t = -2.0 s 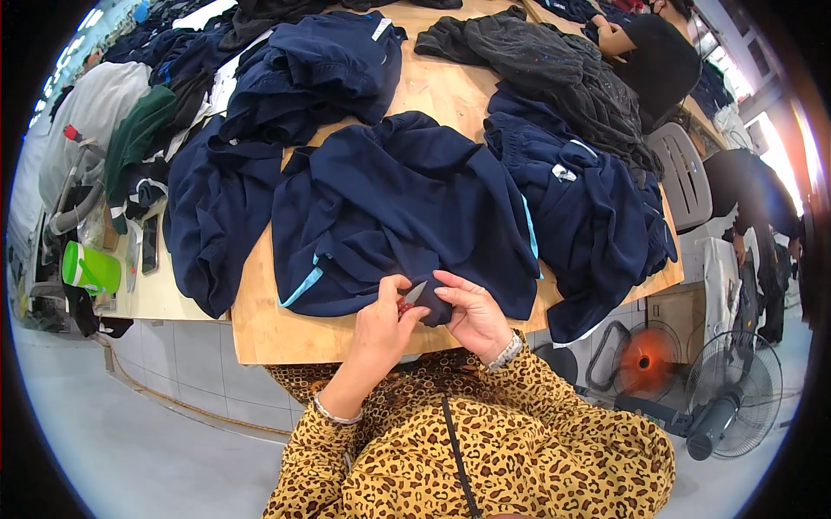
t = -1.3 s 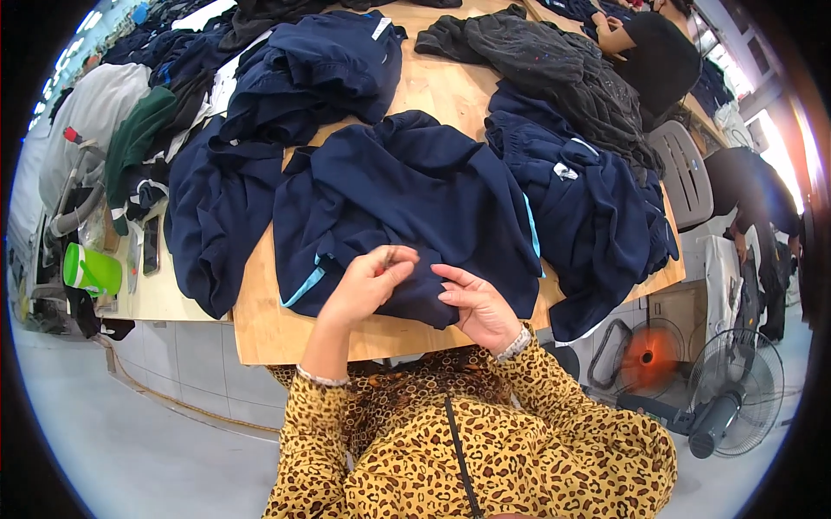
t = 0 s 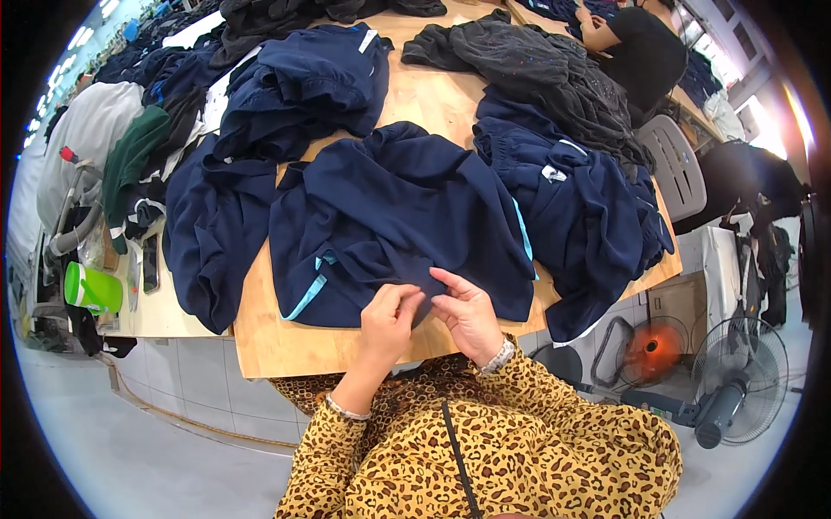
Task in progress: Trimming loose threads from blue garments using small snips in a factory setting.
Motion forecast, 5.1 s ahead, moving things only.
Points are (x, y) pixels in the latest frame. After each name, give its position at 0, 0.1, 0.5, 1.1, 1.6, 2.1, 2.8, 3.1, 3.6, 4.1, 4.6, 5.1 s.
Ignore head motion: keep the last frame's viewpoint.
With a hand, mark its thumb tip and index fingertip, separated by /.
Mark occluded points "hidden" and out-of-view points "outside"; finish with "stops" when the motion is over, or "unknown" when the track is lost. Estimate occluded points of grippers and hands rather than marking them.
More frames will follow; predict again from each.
small metal thread snips: (391, 286) (391, 287) (394, 282) (394, 287) hidden hidden (422, 302) (424, 300) (413, 300) stops
left hand: (417, 296)/(414, 287) (412, 291)/(410, 286) (416, 285)/(413, 282) (417, 285)/(417, 291) (432, 291)/(427, 286) (430, 288)/(426, 289) (428, 311)/(414, 294) (430, 310)/(417, 293) (429, 297)/(419, 294) (424, 293)/(420, 289) (425, 300)/(421, 300) (423, 317)/(406, 297)
right hand: (437, 296)/(432, 270) (436, 298)/(432, 269) (436, 301)/(436, 268) (441, 301)/(453, 261) (440, 300)/(439, 264) (438, 293)/(435, 284) (444, 280)/(437, 281) (443, 284)/(439, 285) (443, 297)/(444, 267) (444, 298)/(445, 264) (436, 301)/(433, 295) (451, 284)/(444, 283)

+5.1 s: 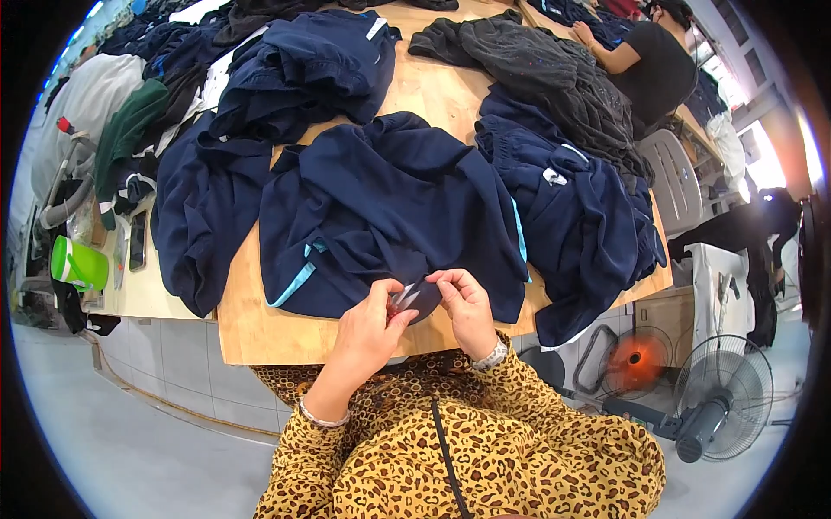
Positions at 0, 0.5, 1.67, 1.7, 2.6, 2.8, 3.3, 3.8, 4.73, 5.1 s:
left hand: (413, 312)/(397, 290) (417, 310)/(399, 294) (414, 286)/(412, 289) (413, 287)/(412, 291) (413, 292)/(414, 295) (413, 294)/(411, 294) (409, 297)/(401, 277) (416, 290)/(410, 289) (413, 302)/(405, 284) (410, 313)/(401, 292)
right hand: (444, 280)/(437, 279) (437, 287)/(435, 271) (432, 297)/(432, 271) (432, 297)/(431, 273) (432, 296)/(429, 274) (430, 297)/(426, 282) (443, 286)/(443, 264) (429, 298)/(431, 274) (427, 295)/(426, 291) (436, 285)/(429, 283)

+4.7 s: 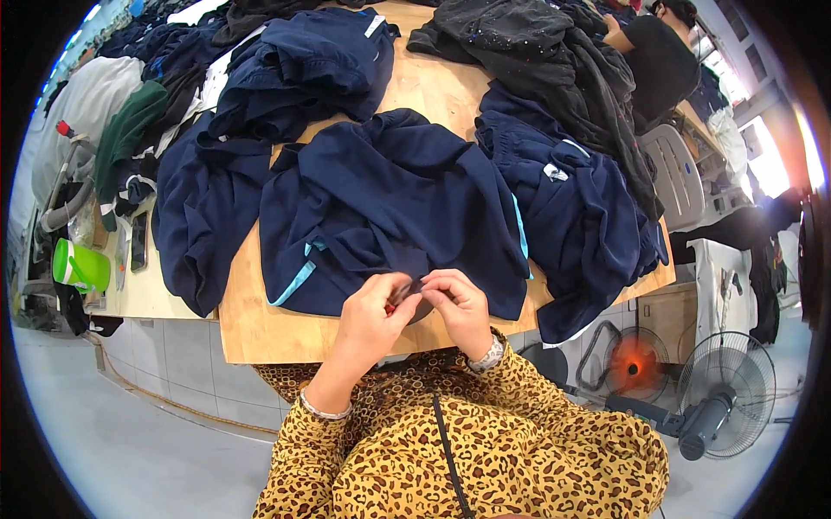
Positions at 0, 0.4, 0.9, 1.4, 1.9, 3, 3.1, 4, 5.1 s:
small metal thread snips: (400, 297) (409, 299) (414, 300) (413, 294) (377, 286) (384, 295) (382, 295) (391, 283) (401, 293)
left hand: (414, 299)/(406, 281) (412, 310)/(402, 289) (418, 310)/(408, 291) (417, 305)/(406, 283) (404, 297)/(404, 304) (404, 291)/(399, 277) (411, 296)/(405, 277) (412, 278)/(410, 281) (412, 304)/(405, 275)
right hand: (428, 292)/(427, 288) (437, 282)/(430, 280) (437, 283)/(432, 281) (439, 282)/(432, 280) (437, 289)/(439, 264) (440, 284)/(443, 245) (441, 281)/(440, 248) (446, 279)/(444, 254) (440, 284)/(452, 250)

